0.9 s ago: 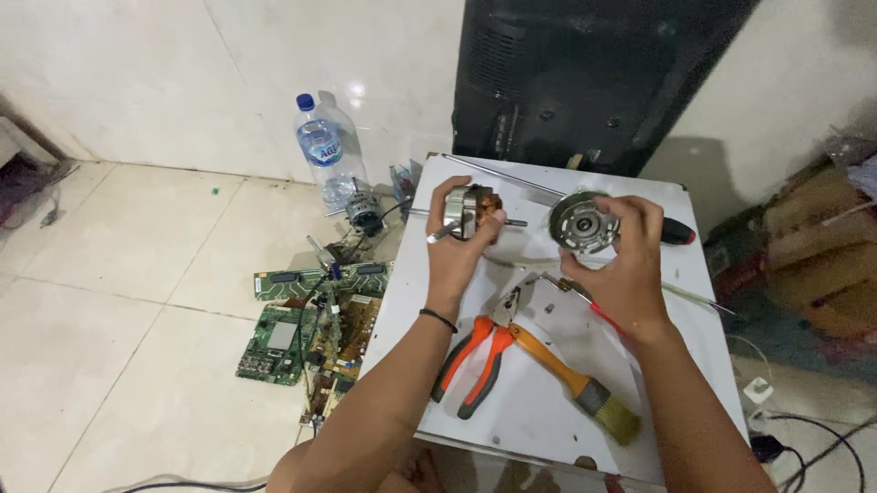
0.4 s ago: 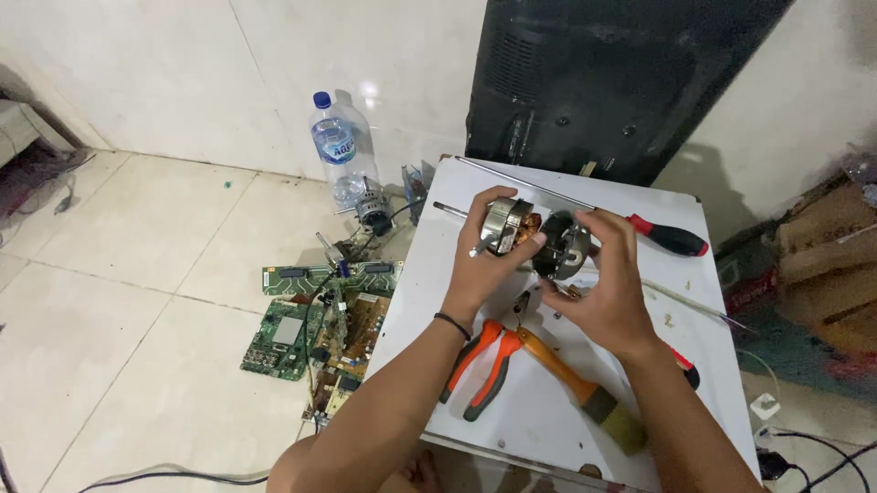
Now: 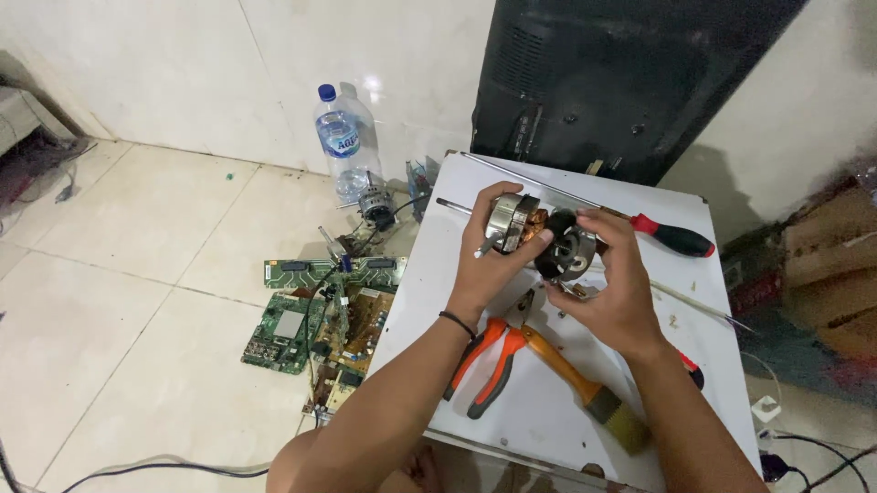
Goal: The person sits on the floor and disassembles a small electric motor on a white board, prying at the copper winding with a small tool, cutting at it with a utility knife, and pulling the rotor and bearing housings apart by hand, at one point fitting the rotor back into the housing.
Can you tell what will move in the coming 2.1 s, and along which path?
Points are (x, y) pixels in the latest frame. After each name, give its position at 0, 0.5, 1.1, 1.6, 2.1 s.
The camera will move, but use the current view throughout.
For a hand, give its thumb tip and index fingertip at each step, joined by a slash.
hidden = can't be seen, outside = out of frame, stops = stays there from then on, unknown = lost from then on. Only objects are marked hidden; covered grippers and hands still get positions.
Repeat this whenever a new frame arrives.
motor stator with copper winding and shaft: (514, 223) (517, 224) (529, 228) (530, 234) (532, 239)
left hand: (550, 237)/(522, 190) (552, 240)/(526, 190) (552, 236)/(543, 201) (570, 273)/(547, 203) (570, 281)/(551, 208)

